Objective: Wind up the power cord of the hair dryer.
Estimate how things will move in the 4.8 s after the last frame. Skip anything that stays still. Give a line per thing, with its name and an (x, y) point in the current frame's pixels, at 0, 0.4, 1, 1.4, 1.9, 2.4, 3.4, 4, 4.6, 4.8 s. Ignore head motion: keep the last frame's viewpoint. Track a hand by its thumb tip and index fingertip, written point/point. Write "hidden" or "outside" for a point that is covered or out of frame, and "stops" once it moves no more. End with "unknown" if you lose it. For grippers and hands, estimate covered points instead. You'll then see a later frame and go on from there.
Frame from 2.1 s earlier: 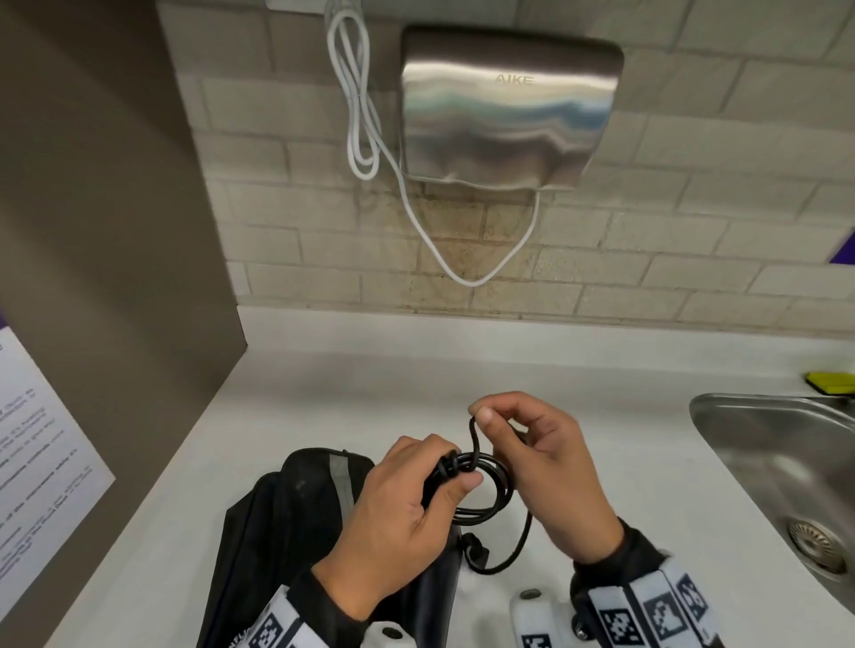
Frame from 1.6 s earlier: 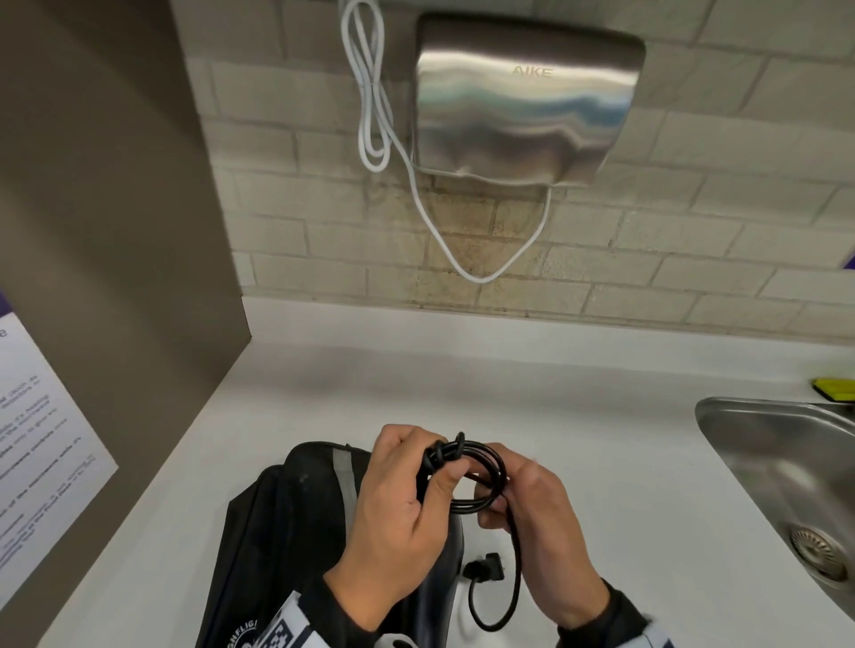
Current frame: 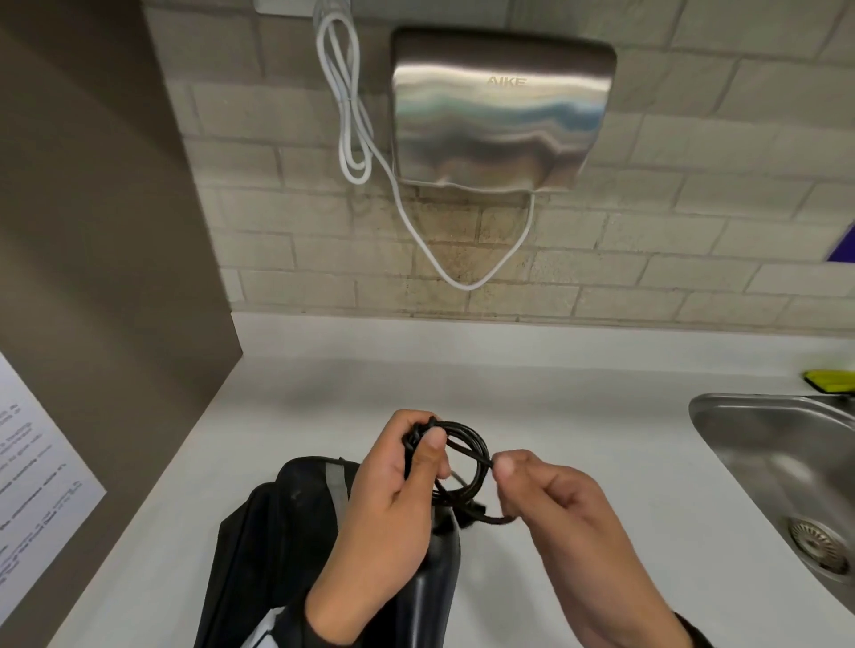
black hair dryer: (427, 588) (424, 577) (426, 594) (432, 607) (445, 614) (453, 622) (442, 613) (448, 598) (438, 592) (432, 587)
black power cord with plug: (452, 462) (446, 452) (456, 467) (459, 469) (472, 490) (477, 509) (458, 508) (465, 486) (451, 463) (440, 464)
left hand: (437, 427)/(453, 440) (422, 421)/(441, 423) (436, 434)/(453, 441) (444, 433)/(450, 442) (465, 470)/(473, 471) (503, 508)/(486, 493) (475, 490)/(471, 487) (473, 482)/(482, 460) (449, 445)/(462, 442) (447, 436)/(452, 434)
right hand: (500, 478)/(514, 530) (588, 537)/(578, 519) (608, 425)/(571, 428) (617, 479)/(579, 496) (590, 441)/(582, 441) (533, 387)/(527, 395) (489, 453)/(472, 459) (464, 511)/(474, 509) (466, 476)/(466, 458) (454, 481)/(453, 468)

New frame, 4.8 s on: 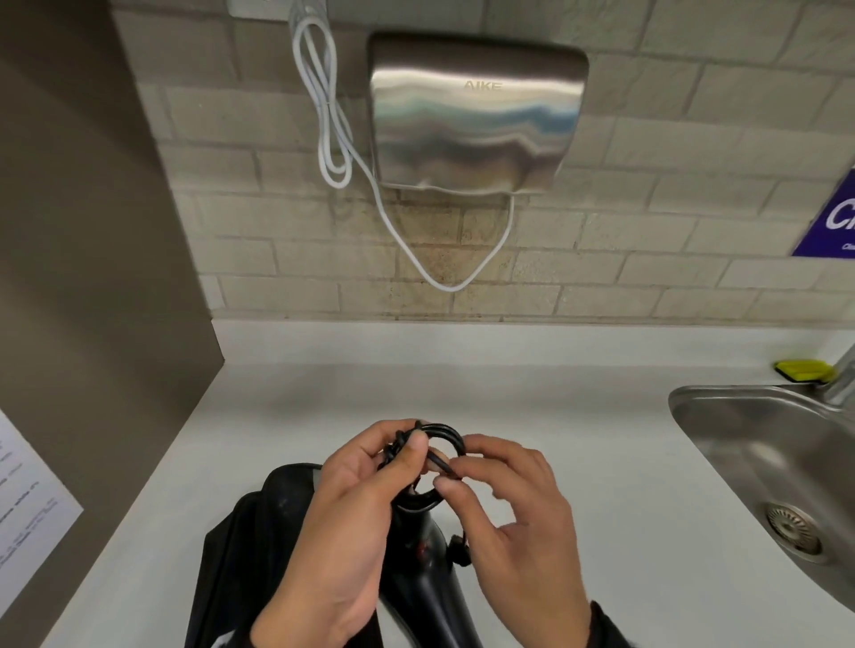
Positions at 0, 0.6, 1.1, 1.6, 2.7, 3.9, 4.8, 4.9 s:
black hair dryer: (422, 588) (411, 589) (422, 600) (407, 595) (427, 595) (410, 593) (402, 579) (404, 585)
black power cord with plug: (427, 465) (425, 456) (445, 467) (431, 476) (443, 502) (434, 490) (424, 463) (428, 467)
left hand: (433, 436)/(439, 434) (405, 420)/(427, 421) (430, 433)/(449, 429) (421, 436)/(434, 446) (468, 483)/(461, 477) (437, 462)/(443, 440) (431, 435)/(432, 415) (432, 438)/(434, 417)
right hand: (441, 482)/(440, 468) (537, 464)/(498, 455) (563, 400)/(524, 398) (564, 468)/(536, 491) (513, 408)/(491, 409) (437, 525)/(447, 496) (519, 495)/(488, 514) (537, 519)/(523, 530)

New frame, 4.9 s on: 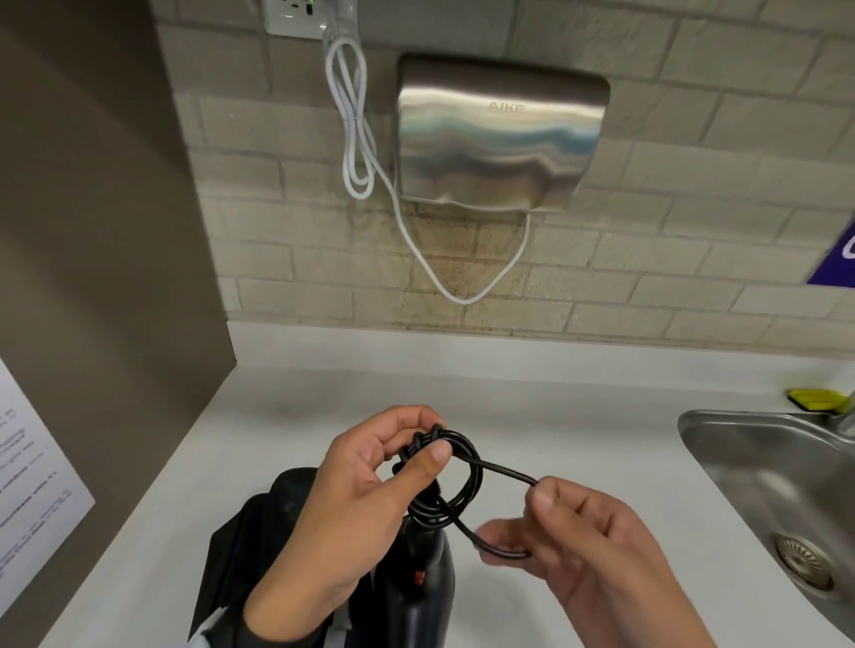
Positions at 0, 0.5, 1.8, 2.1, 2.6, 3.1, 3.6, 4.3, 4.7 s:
black hair dryer: (415, 593) (422, 589) (422, 606) (424, 610) (428, 600) (423, 601) (422, 599) (423, 612) (425, 614)
black power cord with plug: (444, 477) (447, 473) (438, 508) (443, 496) (446, 485) (445, 487) (445, 486) (455, 499) (446, 504)
left hand: (447, 449)/(449, 428) (455, 448)/(444, 424) (449, 482)/(446, 453) (462, 487)/(447, 453) (475, 474)/(452, 459) (453, 462)/(450, 461) (461, 457)/(444, 443) (467, 469)/(482, 451) (487, 503)/(476, 452)
right hand: (553, 534)/(536, 545) (612, 475)/(543, 470) (484, 513)/(463, 470) (444, 538)/(449, 526) (458, 509)/(475, 491) (441, 520)/(465, 503) (482, 505)/(491, 503) (581, 507)/(510, 501) (567, 510)/(517, 521)

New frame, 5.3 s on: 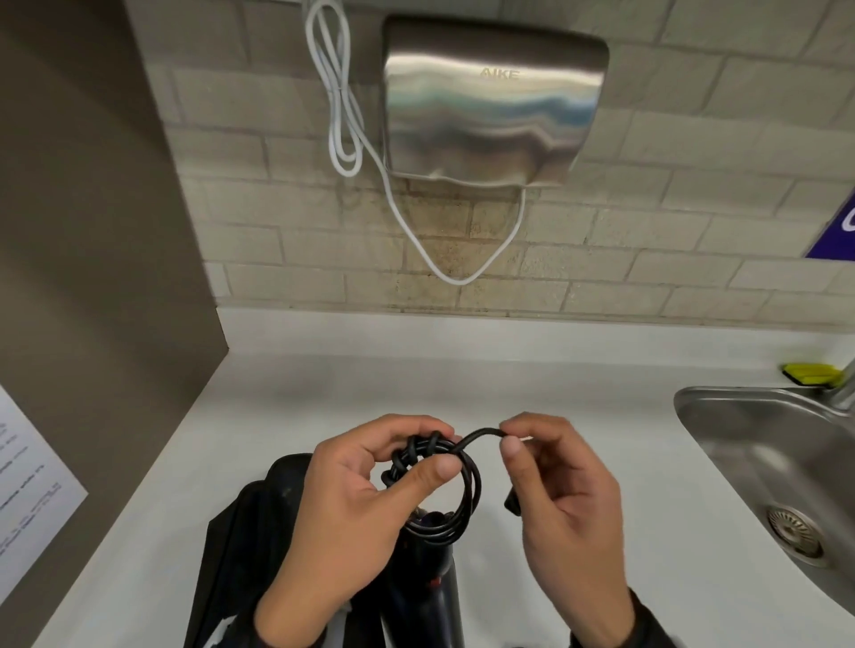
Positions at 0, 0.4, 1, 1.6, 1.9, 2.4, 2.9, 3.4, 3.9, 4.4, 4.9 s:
black hair dryer: (422, 599) (423, 595) (426, 605) (428, 599) (442, 602) (445, 601) (448, 603) (444, 601) (449, 596) (445, 593) (455, 593)
black power cord with plug: (436, 486) (432, 479) (422, 475) (434, 470) (448, 473) (467, 474) (471, 471) (470, 474) (467, 473) (459, 477) (474, 487)
left hand: (460, 468)/(457, 433) (454, 458)/(451, 429) (446, 449)/(436, 427) (462, 454)/(447, 430) (470, 453)/(456, 424) (489, 452)/(476, 430) (493, 444)/(476, 436) (491, 458)/(489, 419) (474, 444)/(475, 431) (470, 440)/(475, 431) (485, 452)/(495, 441)
right hand: (505, 445)/(502, 439) (446, 500)/(451, 455) (438, 498)/(444, 500) (451, 487)/(446, 492) (479, 467)/(468, 495) (497, 474)/(510, 511) (491, 485)/(503, 486) (488, 483)/(506, 484) (504, 565)/(504, 536) (490, 498)/(486, 470) (501, 522)/(491, 466)

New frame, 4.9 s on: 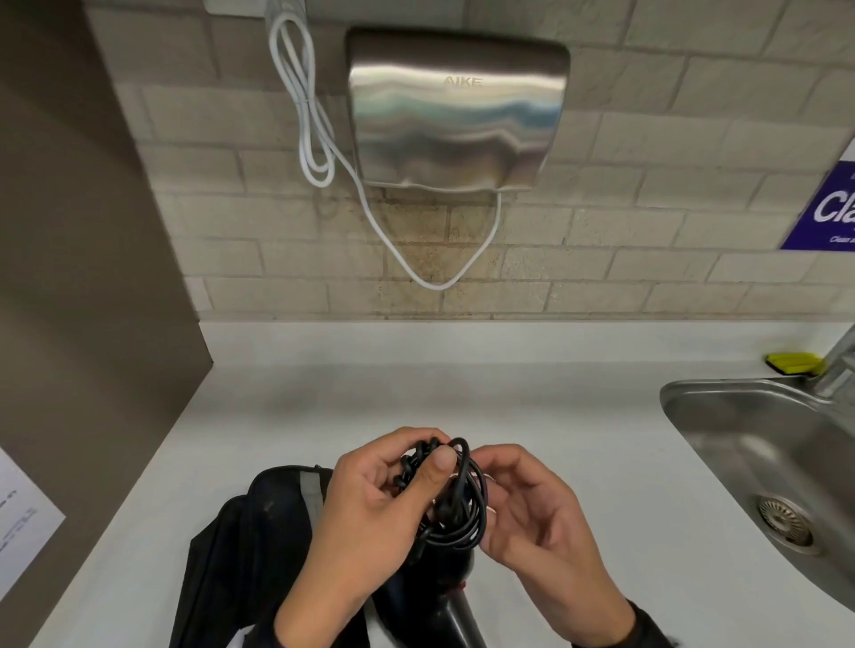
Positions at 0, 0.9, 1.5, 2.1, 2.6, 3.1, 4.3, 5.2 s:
black power cord with plug: (444, 493) (457, 486) (443, 495) (446, 488) (435, 488) (433, 488) (426, 470) (473, 489)
left hand: (451, 457)/(464, 446) (457, 453)/(462, 439) (454, 461)/(457, 460) (455, 464)/(457, 448) (449, 450)/(453, 449) (438, 451)/(445, 458) (418, 432)/(434, 438) (505, 459)/(507, 438)
right hand: (472, 527)/(462, 471) (484, 536)/(471, 480) (521, 449)/(517, 418) (475, 454)/(469, 438) (448, 500)/(444, 460) (406, 565)/(426, 478) (501, 520)/(483, 463) (569, 549)/(498, 538)

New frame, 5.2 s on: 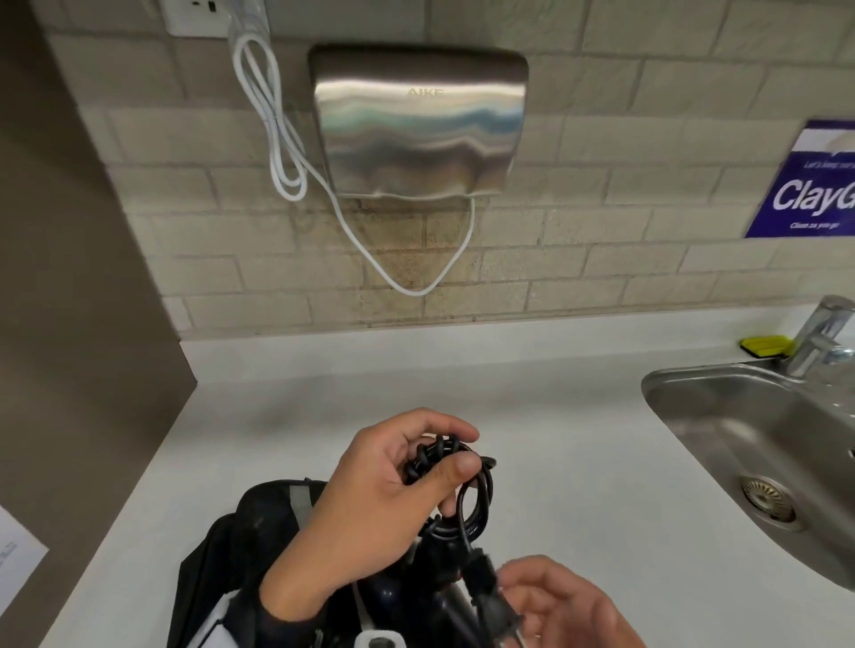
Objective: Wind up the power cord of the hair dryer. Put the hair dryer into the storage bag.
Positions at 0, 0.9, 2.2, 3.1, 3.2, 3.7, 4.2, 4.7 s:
black hair dryer: (421, 601) (520, 427) hidden hidden hidden hidden hidden (401, 479)
black power cord with plug: (452, 489) (468, 635) hidden hidden hidden hidden hidden hidden
black storage bag with silver lining: (247, 554) (247, 554) hidden hidden hidden hidden hidden (293, 596)
left hand: (481, 457)/(483, 437) (515, 634)/(551, 609) unknown
right hand: (552, 541)/(485, 536) (477, 436)/(466, 427) unknown

